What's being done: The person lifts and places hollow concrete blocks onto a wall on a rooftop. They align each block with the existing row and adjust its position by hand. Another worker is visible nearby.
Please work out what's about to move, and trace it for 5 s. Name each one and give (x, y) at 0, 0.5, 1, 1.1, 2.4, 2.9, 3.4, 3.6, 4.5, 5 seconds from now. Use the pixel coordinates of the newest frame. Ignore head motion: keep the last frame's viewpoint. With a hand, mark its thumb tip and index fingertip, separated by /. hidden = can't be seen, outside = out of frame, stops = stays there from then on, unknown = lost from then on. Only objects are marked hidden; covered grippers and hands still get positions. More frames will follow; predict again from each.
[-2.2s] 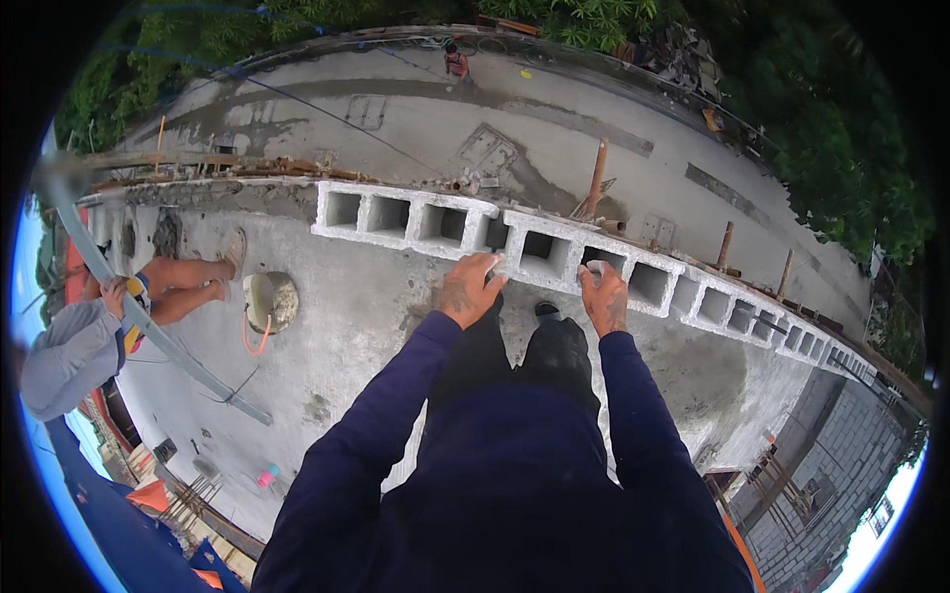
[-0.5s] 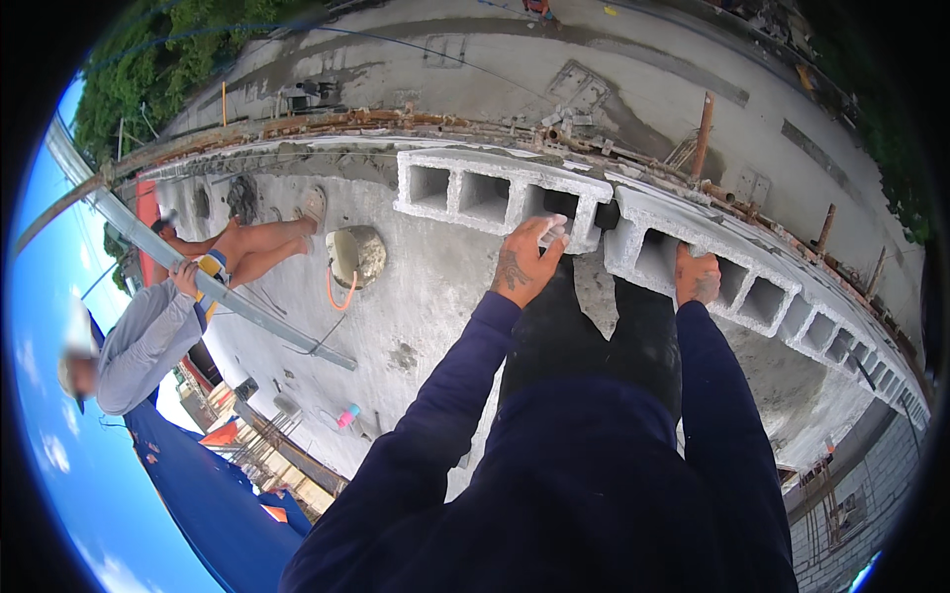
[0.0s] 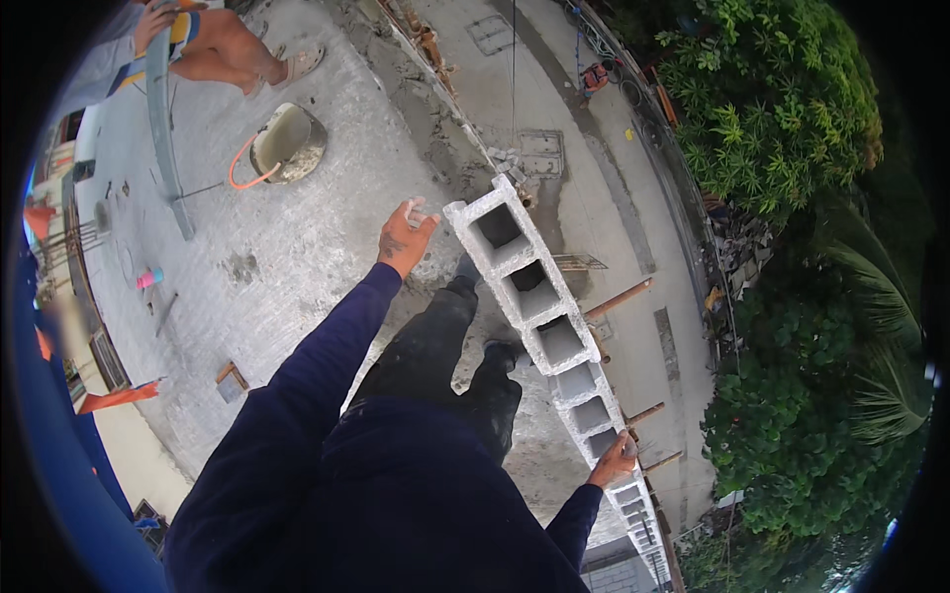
gray hollow concrete block: (527, 285) (532, 286) (531, 286) (532, 287) (539, 307) stops
gray hollow concrete block: (591, 415) (591, 415) (591, 415) (591, 415) (604, 436) (598, 434) (602, 434) (601, 428) stops
left hand: (438, 220)/(421, 202) (471, 229)/(456, 226) (473, 226)/(459, 223) (473, 228)/(462, 225) (591, 382)/(605, 364) (597, 371)/(599, 361) (602, 371)/(608, 361) (589, 379)/(605, 357) (590, 374)/(594, 350) (592, 375)/(593, 351)
right hand: (618, 421)/(623, 431) (535, 252)/(559, 234) (534, 249)/(549, 237) (535, 250)/(551, 238) (618, 432)/(601, 442) (618, 415)/(601, 426) (623, 428)/(605, 433) (633, 465)/(612, 467) (646, 426)/(628, 435) (631, 416)/(615, 423)

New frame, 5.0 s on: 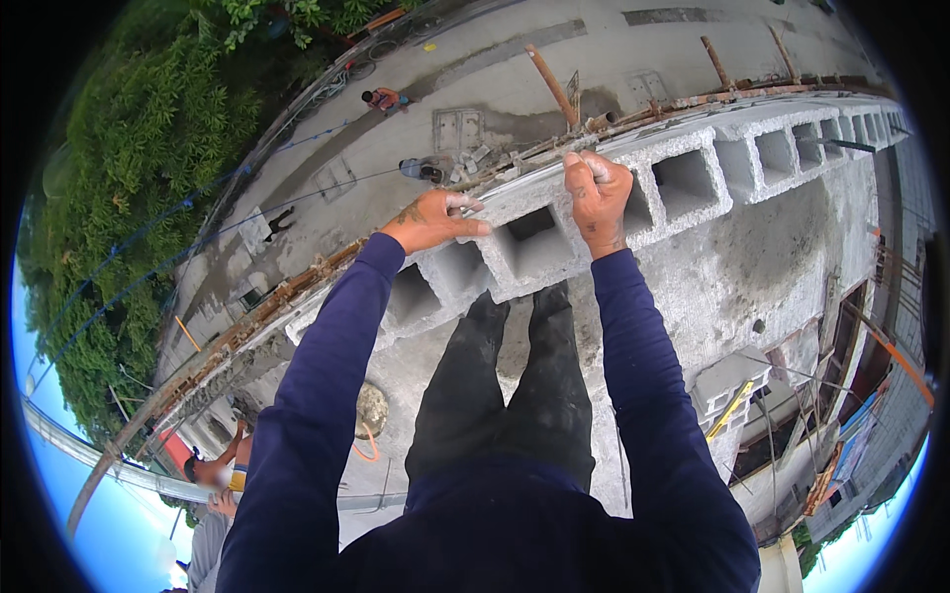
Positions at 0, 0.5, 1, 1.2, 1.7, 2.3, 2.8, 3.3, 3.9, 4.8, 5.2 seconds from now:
left hand: (488, 231)/(477, 212) (463, 216)/(462, 206) (481, 242)/(466, 209) (480, 241)/(470, 212) (482, 241)/(472, 213) (483, 238)/(470, 211) (471, 248)/(456, 204) (448, 252)/(441, 221) (625, 147)/(603, 112) (738, 149)/(695, 119) (736, 146)/(693, 118)
right hand: (568, 162)/(585, 190) (614, 208)/(627, 243) (617, 192)/(628, 229) (596, 181)/(617, 217) (527, 152)/(561, 179) (587, 183)/(613, 213) (611, 225)/(633, 258) (600, 269)/(614, 301) (724, 274)/(718, 304) (820, 97)/(816, 125) (774, 81)/(780, 108)

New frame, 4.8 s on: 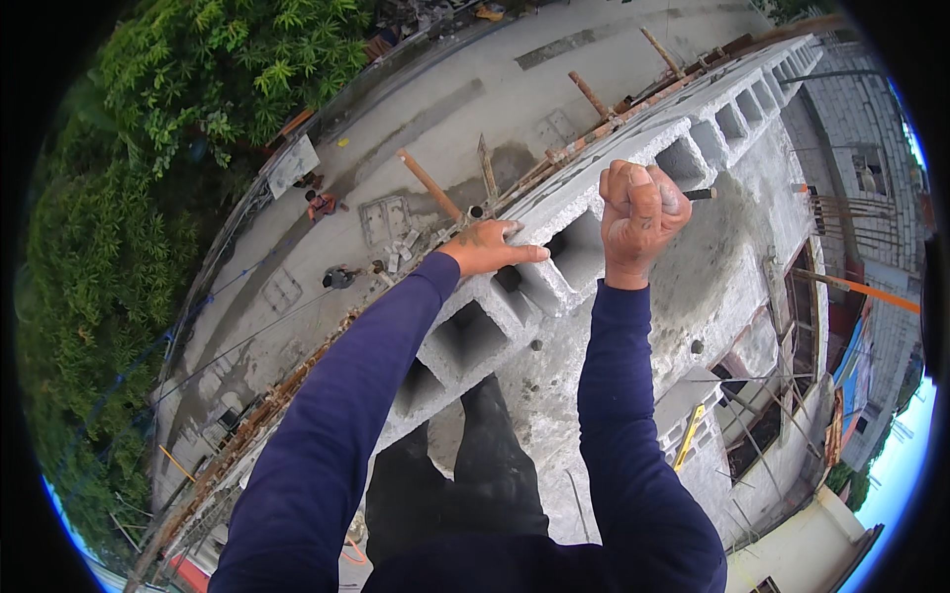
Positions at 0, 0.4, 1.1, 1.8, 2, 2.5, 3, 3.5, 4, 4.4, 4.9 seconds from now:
left hand: (544, 257)/(510, 225) (541, 253)/(509, 224) (530, 229)/(500, 217) (539, 257)/(510, 225) (532, 255)/(508, 226) (607, 125)/(566, 107) (699, 126)/(648, 113) (689, 131)/(649, 121) (685, 133)/(643, 122) (714, 85)/(671, 75) (761, 81)/(723, 70)
right hand: (610, 161)/(616, 200) (561, 159)/(577, 190) (640, 264)/(643, 296) (554, 173)/(569, 206) (564, 285)/(577, 317) (715, 275)/(722, 297) (790, 101)/(790, 123) (768, 77)/(772, 99) (774, 150)/(784, 172) (816, 169)/(818, 188) (805, 53)/(807, 67)

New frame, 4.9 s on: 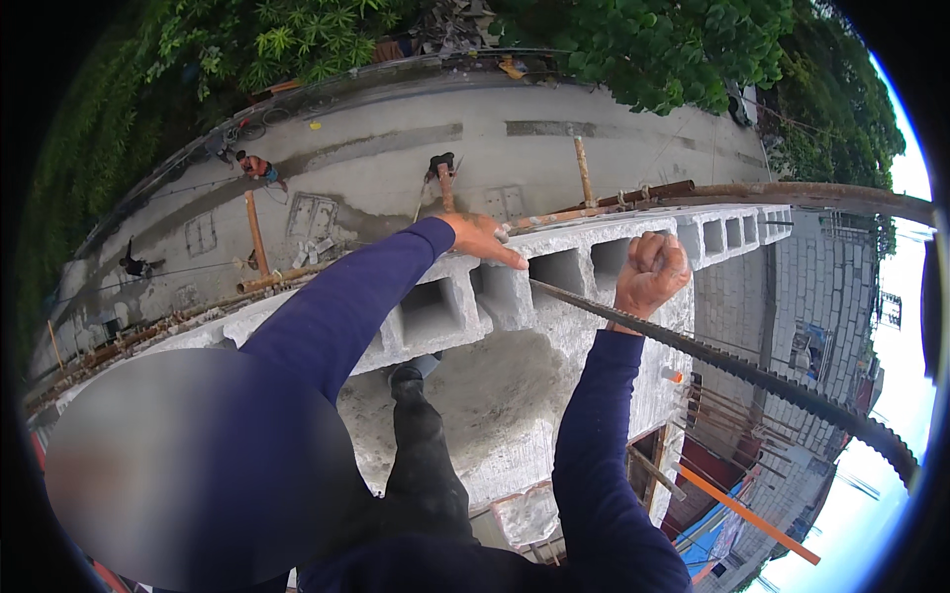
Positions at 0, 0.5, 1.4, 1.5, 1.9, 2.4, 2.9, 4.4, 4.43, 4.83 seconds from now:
left hand: (520, 270)/(494, 231) (522, 269)/(494, 239) (514, 256)/(492, 222) (499, 248)/(476, 216) (680, 352)/(668, 335) (687, 238)/(653, 209) (686, 238)/(654, 210) (744, 198)/(727, 192) (749, 199)/(731, 192) (753, 217)/(735, 203)
right hand: (665, 237)/(654, 267) (634, 217)/(635, 250) (653, 356)/(650, 382) (650, 393)/(645, 419) (732, 330)/(723, 322) (748, 197)/(754, 178) (742, 190)/(749, 167) (785, 264)/(780, 268) (786, 257)/(781, 263) (774, 217)/(773, 228)

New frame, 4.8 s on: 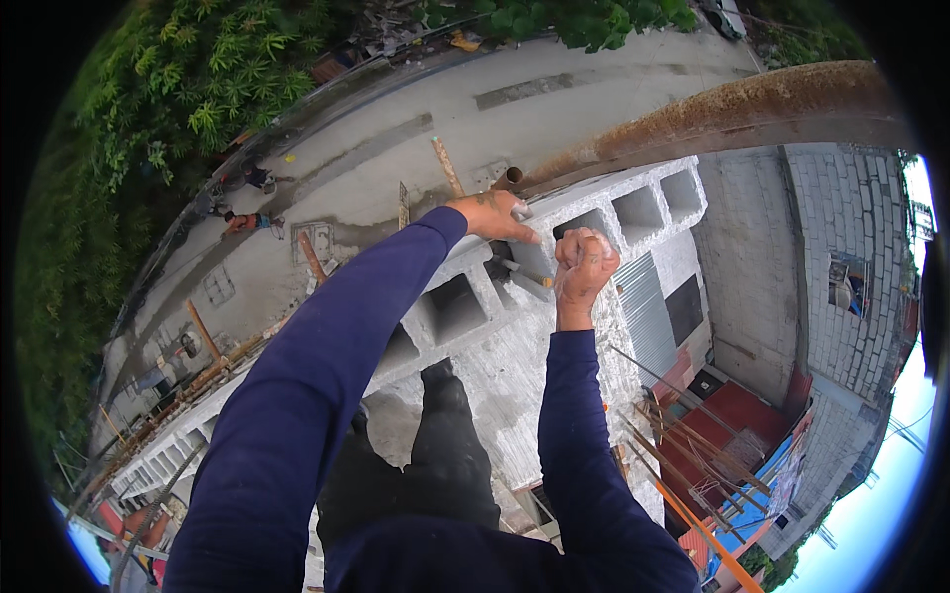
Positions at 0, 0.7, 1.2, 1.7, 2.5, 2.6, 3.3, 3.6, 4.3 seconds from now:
left hand: (538, 241)/(525, 211) (415, 318)/(402, 279) (350, 517)/(344, 518) (377, 538)/(388, 544) (287, 554)/(293, 546) (273, 553)/(279, 545) outside/(309, 592) (206, 563)/(211, 561) (130, 488)/(138, 492)
right hand: (585, 231)/(584, 257) (617, 316)/(618, 341) (527, 385)/(538, 396) (485, 368)/(498, 378) (246, 506)/(257, 497) (225, 520)/(233, 512) (127, 521)/(127, 514) (119, 495)/(117, 482) (125, 478)/(125, 470)

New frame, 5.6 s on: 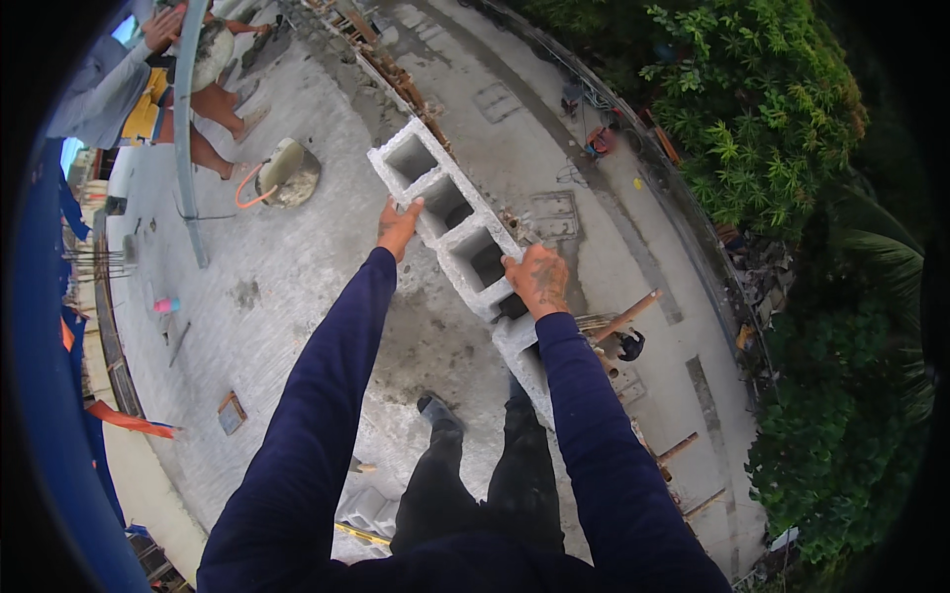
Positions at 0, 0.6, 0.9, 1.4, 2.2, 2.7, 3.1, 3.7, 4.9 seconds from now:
gray hollow concrete block: (528, 371) (528, 371) (528, 371) (528, 371) (591, 418) (591, 416) (590, 415) (585, 412) (547, 362)
left hand: (421, 199)/(393, 195) (448, 236)/(407, 229) (458, 248)/(409, 232) (456, 249)/(409, 231) (498, 329)/(462, 314) (511, 345)/(494, 331) (511, 347)/(500, 332) (514, 343)/(492, 328) (229, 335)/(231, 326)
right hand: (506, 257)/(529, 265) (540, 274)/(546, 264) (534, 286)/(543, 278) (543, 277)/(541, 275) (586, 358)/(596, 335) (580, 374)/(591, 347) (579, 376)/(591, 348) (581, 372)/(591, 345) (418, 306)/(435, 301)

